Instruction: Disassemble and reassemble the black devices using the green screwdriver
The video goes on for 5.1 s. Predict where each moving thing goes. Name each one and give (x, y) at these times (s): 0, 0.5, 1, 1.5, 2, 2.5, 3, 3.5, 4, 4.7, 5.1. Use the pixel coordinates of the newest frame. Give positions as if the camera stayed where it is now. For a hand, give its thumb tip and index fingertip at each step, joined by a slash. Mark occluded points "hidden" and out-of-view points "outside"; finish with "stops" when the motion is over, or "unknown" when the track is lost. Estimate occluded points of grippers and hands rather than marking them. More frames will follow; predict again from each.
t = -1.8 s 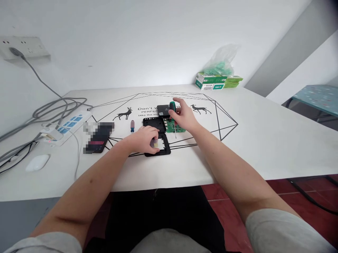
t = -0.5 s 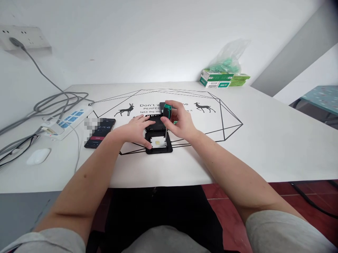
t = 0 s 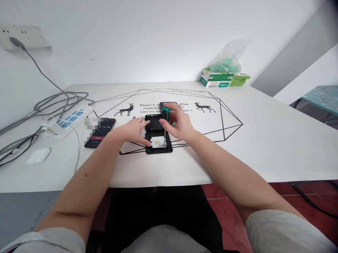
right hand: (160, 121)/(162, 105) (160, 121)/(163, 105) (162, 120)/(165, 106) (161, 121)/(165, 106) (163, 119)/(167, 111) (169, 110)/(162, 112) (166, 114)/(174, 108) (171, 109)/(164, 107) (164, 114)/(172, 106) (162, 118)/(171, 106) (168, 111)/(164, 107)

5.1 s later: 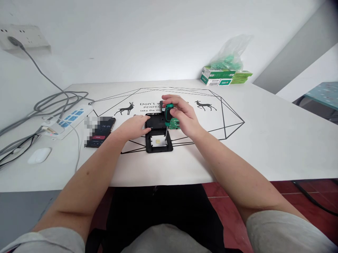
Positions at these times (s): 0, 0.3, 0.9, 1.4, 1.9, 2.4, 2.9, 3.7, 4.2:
green and black screwdriver: (168, 116) (167, 117) (167, 116) (169, 112) (164, 112) (163, 113) (162, 116) (161, 117) (159, 119)
left hand: (150, 128)/(150, 119) (150, 127)/(150, 118) (150, 125)/(151, 118) (150, 126)/(154, 124) (150, 128)/(147, 131) (140, 129)/(141, 132) (142, 133)/(141, 134) (145, 131)/(140, 133) (141, 131)/(140, 132)
right hand: (168, 109)/(164, 105) (171, 106)/(164, 106) (168, 109)/(164, 103) (166, 110)/(168, 97) (163, 112)/(168, 101) (162, 113)/(166, 102) (160, 116)/(161, 105) (159, 117)/(159, 106) (156, 119)/(155, 108)

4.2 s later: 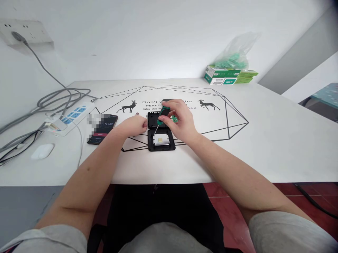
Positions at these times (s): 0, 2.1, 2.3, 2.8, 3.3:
green and black screwdriver: (162, 117) (158, 117) (159, 119) (153, 115) hidden
right hand: (160, 117)/(158, 106) (162, 115)/(154, 106) (168, 111)/(155, 108) (154, 120)/(160, 107) (149, 122)/(147, 117)

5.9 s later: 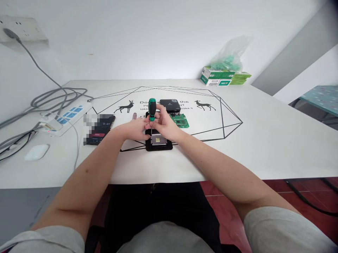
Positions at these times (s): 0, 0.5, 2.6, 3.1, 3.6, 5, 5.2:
green and black screwdriver: (152, 113) (151, 115) (157, 115) (159, 115) (159, 115) (163, 115) (160, 117)
left hand: (149, 137)/(152, 134) (149, 138)/(151, 134) (149, 137)/(156, 127) unknown
right hand: (148, 123)/(150, 107) (149, 126)/(152, 95) (162, 109)/(157, 104) (161, 111)/(157, 103) (154, 117)/(162, 103) (157, 114)/(164, 99) (153, 117)/(160, 102)

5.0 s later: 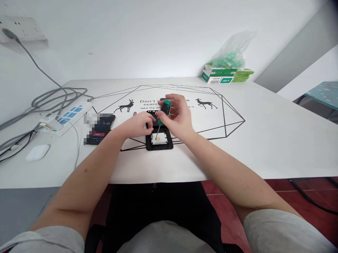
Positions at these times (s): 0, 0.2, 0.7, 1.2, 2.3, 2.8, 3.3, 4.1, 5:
green and black screwdriver: (163, 114) (160, 116) (157, 119) stops
left hand: (150, 129)/(150, 133) (145, 120)/(145, 123) (139, 111)/(140, 113) unknown
right hand: (157, 113)/(164, 98) (153, 117)/(160, 101) (151, 120)/(155, 105) (156, 120)/(150, 106) (158, 117)/(152, 106) (154, 121)/(159, 109) (165, 112)/(153, 108) (166, 110)/(154, 106) (159, 113)/(156, 106)

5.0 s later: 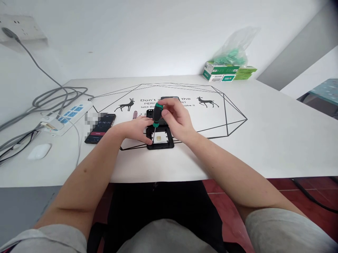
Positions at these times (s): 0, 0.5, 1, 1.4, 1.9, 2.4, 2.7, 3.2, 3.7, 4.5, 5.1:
green and black screwdriver: (157, 117) (161, 113) (164, 110) (165, 109) (182, 110) (189, 112) (190, 114) (192, 117) (192, 117) hidden hidden
silver metal plate with yellow pad: (160, 138) (160, 138) (160, 138) (160, 138) (160, 138) (160, 138) (160, 138) (158, 137) (171, 131) (180, 135) (180, 135)
green circuit board: (179, 118) (179, 118) (179, 118) (179, 118) (179, 118) (179, 118) (179, 118) (179, 118) (179, 118) (178, 118) (179, 111)
left hand: (153, 144)/(159, 127) (152, 143)/(158, 128) (153, 133)/(151, 134) (153, 130)/(151, 134) (139, 116)/(140, 118) (139, 114)/(142, 111) (151, 130)/(154, 121) (148, 138)/(154, 132) (149, 139)/(157, 126) (149, 135)/(156, 127) (148, 125)/(149, 121)
right hand: (160, 112)/(156, 105) (156, 116)/(163, 99) (160, 111)/(169, 92) (161, 108)/(171, 89) (176, 108)/(179, 101) (185, 115)/(187, 110) (179, 110)/(181, 105) (159, 143)/(152, 135) (175, 139)/(167, 130) (183, 127)/(182, 128) (181, 110)/(181, 112)

